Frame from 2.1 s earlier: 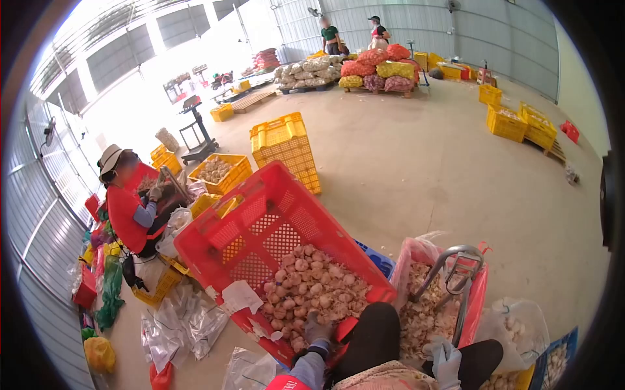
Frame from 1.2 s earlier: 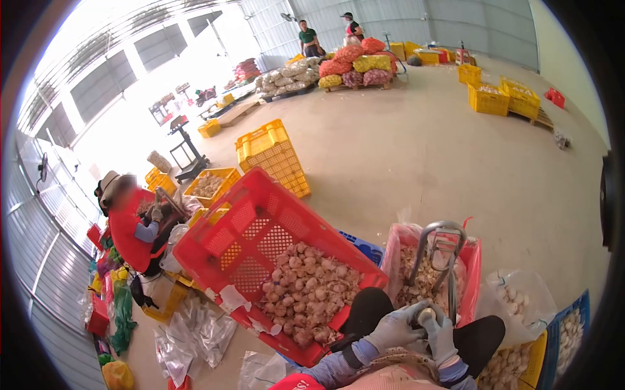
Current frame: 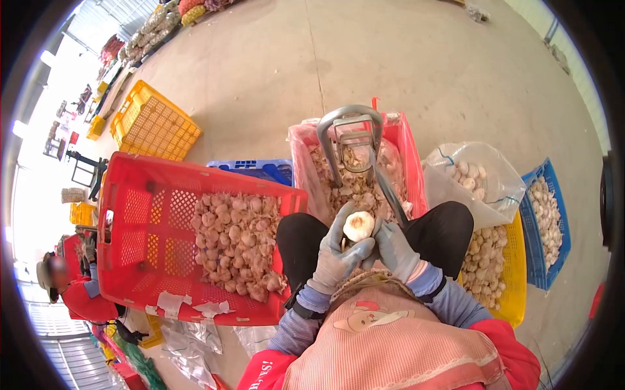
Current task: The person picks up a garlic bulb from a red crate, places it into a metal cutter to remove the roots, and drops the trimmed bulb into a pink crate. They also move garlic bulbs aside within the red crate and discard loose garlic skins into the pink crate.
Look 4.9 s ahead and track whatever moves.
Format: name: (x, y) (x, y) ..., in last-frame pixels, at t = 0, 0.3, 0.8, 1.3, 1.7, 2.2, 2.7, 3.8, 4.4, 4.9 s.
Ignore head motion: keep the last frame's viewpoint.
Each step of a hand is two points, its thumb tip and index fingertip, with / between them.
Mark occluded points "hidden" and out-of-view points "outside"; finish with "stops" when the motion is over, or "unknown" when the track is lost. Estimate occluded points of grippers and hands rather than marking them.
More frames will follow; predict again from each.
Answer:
white garlic bulb: (358, 226) (352, 215) (356, 186) (356, 184) (376, 229) (370, 239) (372, 256) hidden (371, 253) (372, 260)
metal garlic cutter lever: (391, 198) (391, 198) (388, 188) (378, 184) (388, 197) stops
left hand: (369, 241)/(353, 209) (363, 225)/(347, 198) (367, 194)/(356, 175) (364, 189)/(355, 179) (365, 222)/(365, 227) (379, 251)/(369, 225) (385, 276)/(370, 242) (379, 287)/(379, 279) (371, 258)/(365, 246) (280, 235)/(283, 230)
right hand: (371, 224)/(362, 230) (401, 187)/(405, 174) (387, 203)/(384, 211) (378, 199)/(381, 189) (378, 221)/(376, 207) (387, 229)/(381, 233) (383, 248)/(373, 247) (388, 245)/(375, 256) (373, 264)/(371, 246) (378, 249)/(367, 264)

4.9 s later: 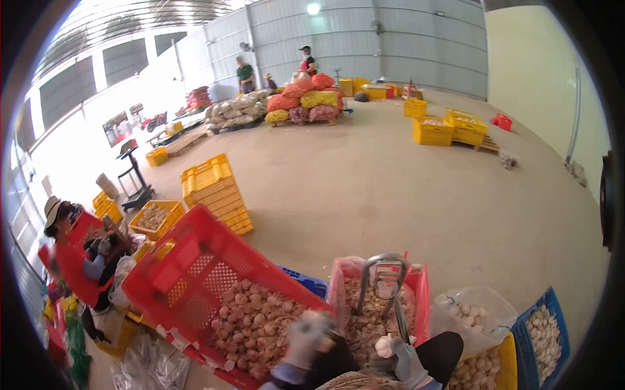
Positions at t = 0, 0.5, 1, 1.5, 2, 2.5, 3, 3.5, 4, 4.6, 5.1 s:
white garlic bulb: (385, 346) (375, 344) (367, 353) (371, 342) (373, 317) (380, 306) (454, 308) hidden hidden hidden hidden
white garlic bulb: hidden hidden hidden hidden (366, 340) (373, 327) (383, 347) (386, 337) (377, 315) (380, 306) (383, 313)
metal garlic cutter lever: (400, 320) (400, 320) (400, 320) (400, 320) (409, 321) (399, 308) (405, 319) (405, 319) (398, 309) (403, 303) (405, 304)
loose white garlic skin: hidden hidden hidden hidden hidden hidden hidden (372, 325) (360, 314) (364, 302) (365, 309)
left hand: (322, 322)/(324, 320) (375, 358)/(372, 338) (376, 358)/(377, 354) (377, 346)/(376, 332) (374, 319)/(372, 314) (381, 307)/(381, 308) (390, 322)/(397, 326) (366, 315)/(374, 311) (376, 319)/(376, 308) (377, 306)/(379, 309) (378, 315)/(381, 310)
right hand: (391, 338)/(380, 349) (384, 344)/(374, 346) (376, 351)/(374, 351) (381, 343)/(377, 336) (409, 304)/(396, 311) (394, 313)/(401, 305) (455, 313)/(458, 305) (379, 342)/(388, 324) (392, 323)/(403, 310) (403, 317)/(398, 320) (397, 325)/(408, 304)

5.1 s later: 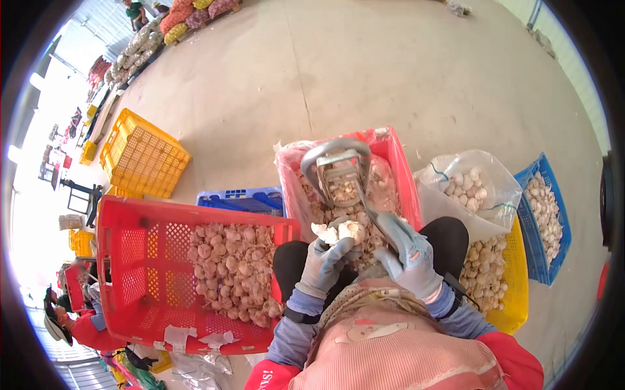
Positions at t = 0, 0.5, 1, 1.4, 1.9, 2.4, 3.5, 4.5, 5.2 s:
white garlic bulb: (352, 232) (369, 266) (351, 253) (341, 234) (344, 229) hidden hidden hidden hidden
white garlic bulb: hidden hidden hidden hidden hidden hidden (227, 257) (348, 220) (344, 245)
metal garlic cutter lever: (379, 222) (381, 230) (381, 230) (386, 237) (372, 207) (373, 211) (389, 196) (381, 220) (379, 222)
loose white garlic skin: (324, 233) (346, 258) (316, 224) hidden hidden hidden hidden hidden hidden
left hand: (345, 240)/(348, 226) (363, 261)/(360, 265) (351, 263)/(347, 239) (344, 246)/(334, 220) (348, 242)/(339, 217) (388, 232)/(381, 202) (232, 255)/(220, 255) (356, 226)/(339, 212) (321, 250)/(346, 235)
right hand: (376, 252)/(383, 219) (368, 275)/(372, 250) (374, 252)/(367, 244) (387, 236)/(374, 236) (368, 228)/(376, 215) (370, 228)/(375, 215) (380, 221)/(373, 209) (385, 249)/(381, 248) (377, 257)/(389, 221)

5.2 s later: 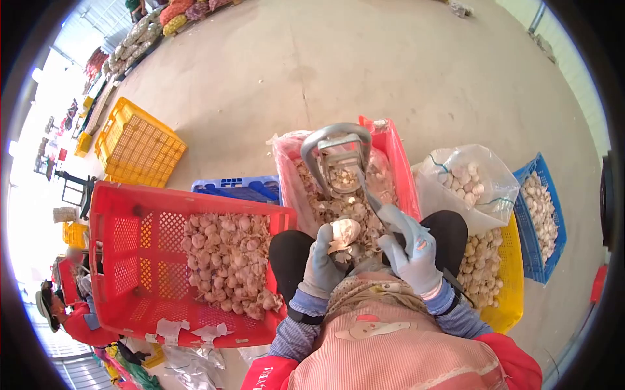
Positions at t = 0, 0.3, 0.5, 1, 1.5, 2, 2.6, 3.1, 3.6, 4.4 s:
white garlic bulb: (344, 232) (381, 244) (475, 241) hidden hidden hidden hidden hidden hidden hidden
pinkish garlic bulb: hidden hidden hidden hidden (306, 267) (361, 259) (338, 222) (338, 209) (348, 208) (362, 240)
metal garlic cutter lever: (379, 210) (376, 209) (376, 209) (376, 209) (377, 219) (383, 220) (389, 222) (374, 202) (384, 211) (382, 206)
left hand: (321, 236)/(346, 223) (356, 252)/(364, 254) (242, 249)/(244, 240) (253, 239)/(245, 239) (295, 272)/(299, 232) (365, 259)/(362, 244) (318, 223)/(338, 218) (334, 211)/(340, 199) (361, 219)/(312, 178) (356, 232)/(365, 240)
right hand: (378, 244)/(391, 207) (377, 256)/(375, 233) (473, 247)/(471, 230) (413, 248)/(409, 234) (344, 270)/(337, 248) (375, 264)/(376, 262) (388, 230)/(383, 235) (372, 223)/(378, 215) (388, 238)/(382, 236) (380, 252)/(387, 218)

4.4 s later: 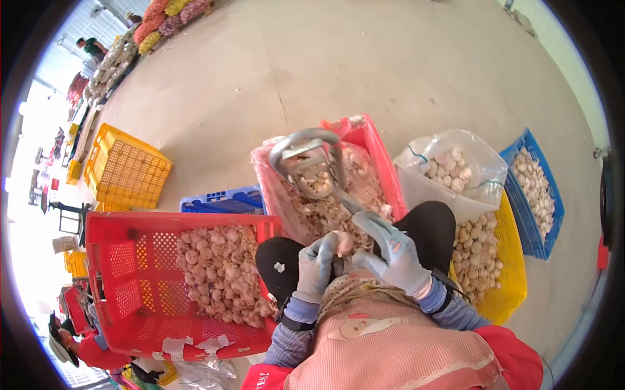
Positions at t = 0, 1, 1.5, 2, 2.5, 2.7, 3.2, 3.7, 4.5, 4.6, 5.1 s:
white garlic bulb: hidden hidden (253, 256) (350, 265) (418, 216) (344, 278) (314, 240) (326, 210) (335, 230) (350, 236) (350, 257)
metal garlic cutter lever: (355, 209) (361, 192) (358, 195) (344, 219) (344, 219) (344, 219) (358, 203) (361, 217) (360, 210) stops
left hand: (334, 236)/(345, 242) (235, 270)/(221, 262) (241, 253)/(247, 246) (342, 268)/(336, 257) (352, 301)/(349, 292) (337, 289)/(326, 261) (319, 251)/(306, 222) (332, 216)/(325, 200) (344, 241)/(332, 217) (357, 248)/(344, 222) (362, 267)/(351, 237)
right hand: (358, 255)/(361, 220) (351, 218)/(361, 198) (355, 217)/(361, 196) (341, 272)/(337, 251) (401, 238)/(398, 203) (350, 288)/(326, 274) (351, 235)/(358, 214) (354, 243)/(357, 233) (362, 239)/(366, 211) (359, 248)/(360, 220) (358, 248)/(353, 248)

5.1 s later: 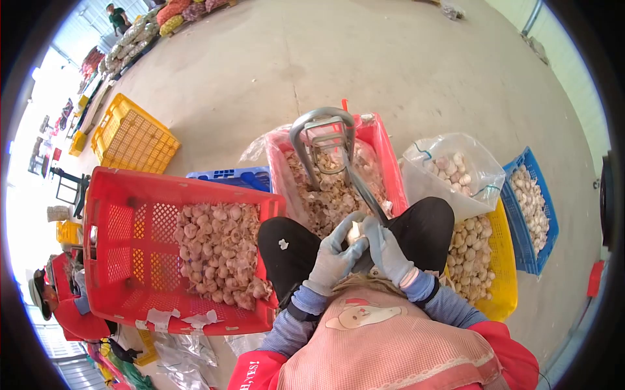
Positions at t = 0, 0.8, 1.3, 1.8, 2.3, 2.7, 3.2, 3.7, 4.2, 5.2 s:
white garlic bulb: (355, 232) (324, 185) (458, 147) hidden hidden hidden hidden hidden hidden hidden
white garlic bulb: hidden hidden hidden hidden (229, 223) (282, 203) (332, 186) (335, 184) (360, 223) (334, 184)
metal garlic cutter lever: (367, 197) (364, 186) (353, 188) (373, 177) (377, 177) (366, 185) (364, 189) (358, 184) (367, 193) (363, 187)
left hand: (367, 241)/(357, 213) (328, 184)/(318, 173) (448, 186)/(436, 149) (214, 232)/(213, 230) (235, 218)/(236, 213) (288, 215)/(270, 190) (336, 195)/(321, 177) (335, 188)/(330, 172) (350, 229)/(352, 219) (333, 192)/(330, 180)
right hand: (363, 224)/(357, 227) (358, 204)/(361, 200) (356, 208)/(360, 199) (360, 194)/(357, 187) (357, 196)/(356, 188) (359, 210)/(357, 204) (364, 212)/(362, 209) (356, 201)/(366, 184) (361, 231)/(365, 215) (364, 205)/(361, 201)

